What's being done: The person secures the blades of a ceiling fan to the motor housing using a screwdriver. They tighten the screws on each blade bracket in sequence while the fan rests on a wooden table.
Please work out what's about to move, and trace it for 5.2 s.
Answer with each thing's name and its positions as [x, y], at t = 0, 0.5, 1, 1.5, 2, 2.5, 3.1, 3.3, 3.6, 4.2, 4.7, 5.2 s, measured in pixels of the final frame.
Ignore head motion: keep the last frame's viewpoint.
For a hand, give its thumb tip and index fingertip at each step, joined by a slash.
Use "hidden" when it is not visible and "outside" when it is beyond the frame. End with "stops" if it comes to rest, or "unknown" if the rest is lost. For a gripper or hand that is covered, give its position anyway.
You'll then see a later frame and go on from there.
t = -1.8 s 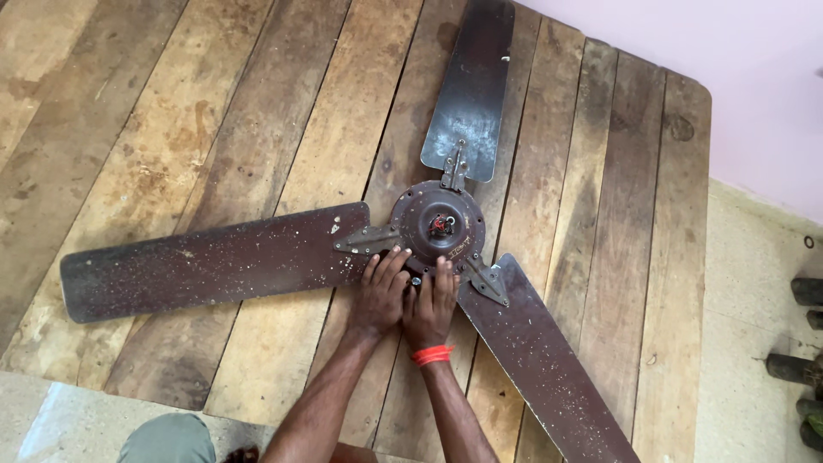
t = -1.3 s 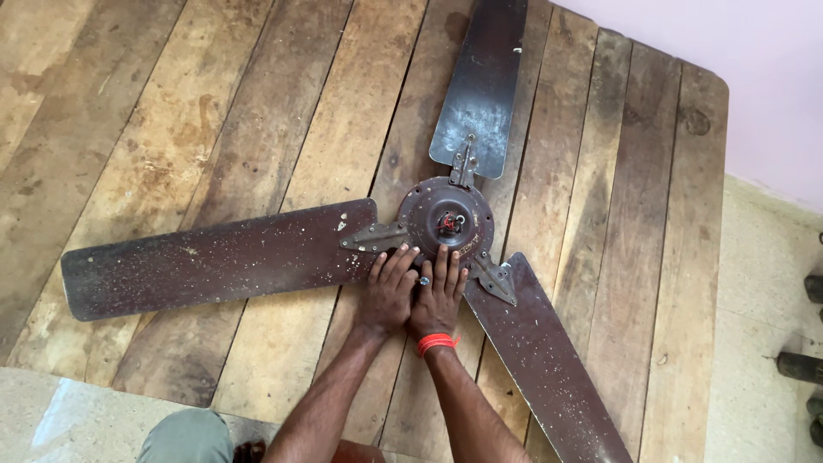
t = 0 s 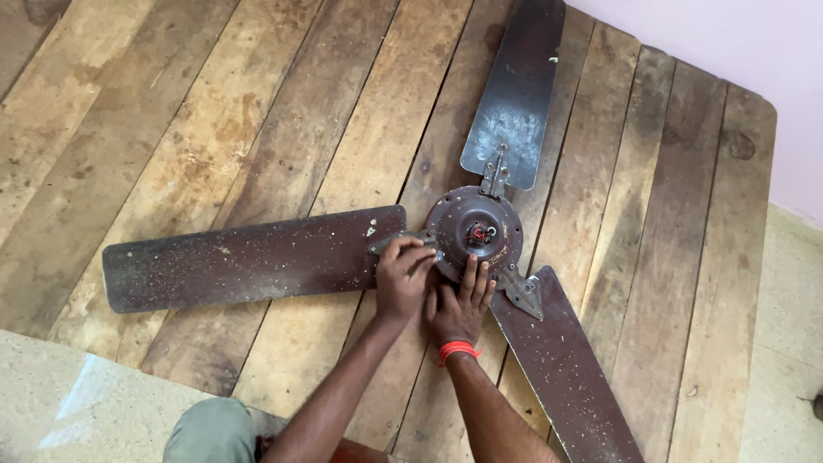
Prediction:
small screwdriver: [431, 258] [431, 241] [434, 242] [433, 244] [437, 243] [444, 242] [432, 248] [429, 246] [426, 285] [422, 223] [416, 235] [409, 225]
left hand: [432, 261]/[428, 251] [433, 245]/[441, 214] [436, 247]/[442, 227] [437, 247]/[435, 236] [439, 246]/[443, 232] [440, 242]/[454, 227] [440, 248]/[436, 239] [441, 247]/[437, 238] [427, 286]/[430, 273] [434, 223]/[431, 218] [428, 234]/[428, 229] [424, 221]/[424, 219]

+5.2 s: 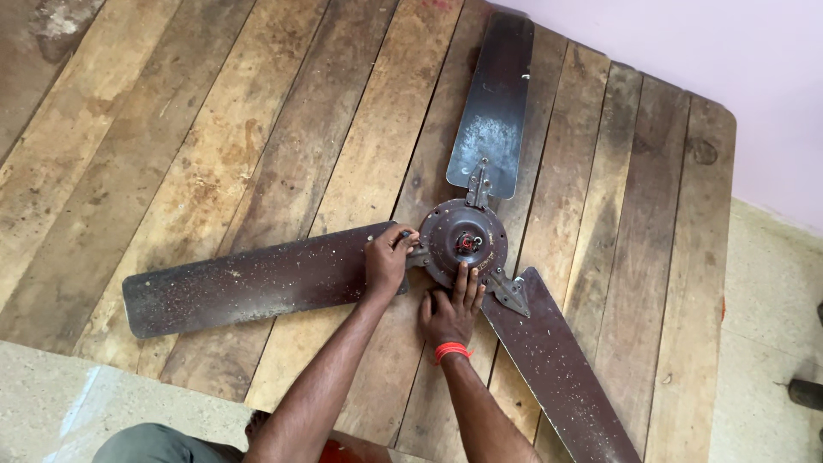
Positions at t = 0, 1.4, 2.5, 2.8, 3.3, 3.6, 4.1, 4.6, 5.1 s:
small screwdriver: [403, 238] hidden [421, 237] [420, 240] [427, 256] [424, 258] hidden hidden hidden
left hand: [416, 234]/[416, 232] [423, 241]/[427, 238] [413, 236]/[432, 224] [417, 239]/[423, 230] [431, 256]/[433, 246] [426, 257]/[429, 248] [426, 253]/[430, 254] [424, 250]/[421, 252] [424, 252]/[421, 255]

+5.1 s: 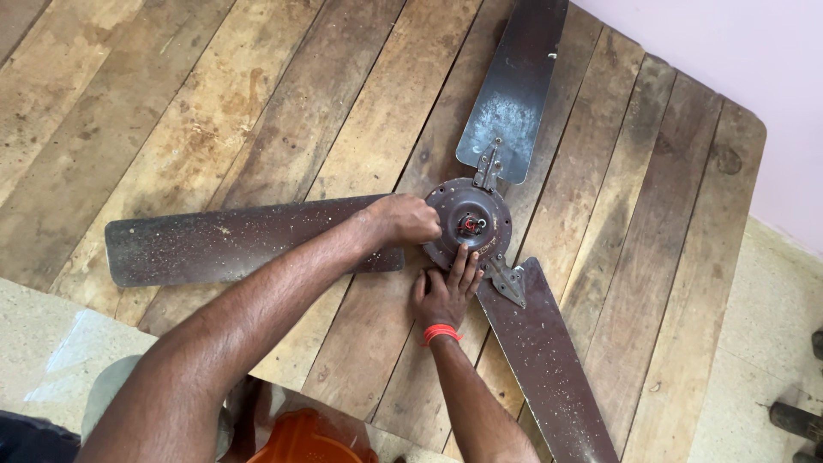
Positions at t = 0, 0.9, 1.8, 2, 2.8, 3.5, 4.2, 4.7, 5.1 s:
left hand: [422, 228]/[418, 231] [421, 229]/[416, 228] [420, 239]/[416, 241] [422, 240]/[421, 237] [431, 250]/[425, 247] [436, 242]/[434, 244] [436, 242]/[426, 234] [421, 251]/[417, 249] [412, 243]/[409, 241]
right hand: [422, 272]/[427, 273] [421, 270]/[426, 271] [422, 269]/[426, 271] [421, 269]/[426, 272] [423, 267]/[435, 251] [427, 266]/[434, 259] [426, 269]/[431, 270] stops

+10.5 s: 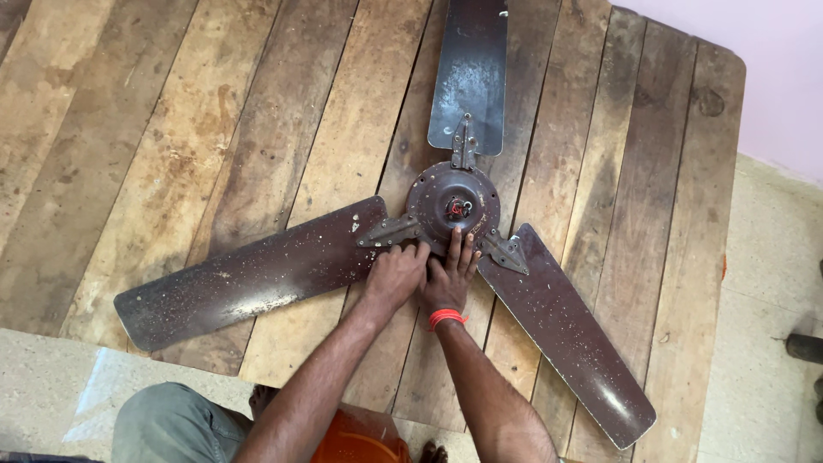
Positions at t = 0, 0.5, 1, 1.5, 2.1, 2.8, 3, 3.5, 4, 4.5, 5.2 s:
small screwdriver: hidden [424, 251] [424, 251] [424, 251] [420, 256] [490, 251] [494, 253] [495, 246] stops
left hand: [416, 262]/[418, 246] [412, 303]/[393, 272] [406, 295]/[395, 267] [417, 268]/[412, 232] [422, 272]/[428, 239] [425, 275]/[422, 232] stops
right hand: [421, 264]/[426, 259] [424, 260]/[429, 265] [425, 263]/[426, 259] [429, 262]/[429, 260] [428, 267]/[429, 261] [497, 261]/[495, 260] [496, 257]/[495, 250] [493, 249]/[512, 233] [491, 242]/[501, 232] [485, 239]/[496, 230] [495, 244]/[501, 224]

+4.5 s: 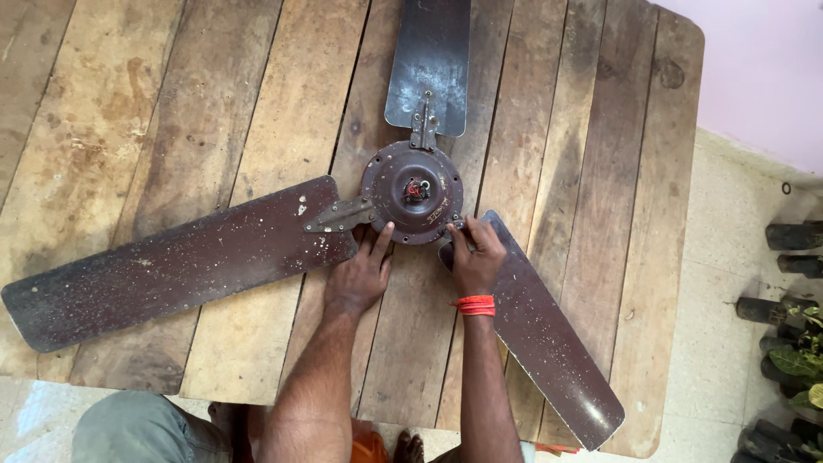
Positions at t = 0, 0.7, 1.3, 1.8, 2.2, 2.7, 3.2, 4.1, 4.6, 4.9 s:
right hand: [452, 224]/[463, 215] [462, 229]/[468, 207] [465, 226]/[471, 217] [455, 226]/[469, 221] [459, 227]/[465, 222] [463, 230]/[465, 224] [461, 228]/[468, 218] [464, 228]/[473, 223] [465, 227]/[473, 210] [463, 224]/[479, 208]

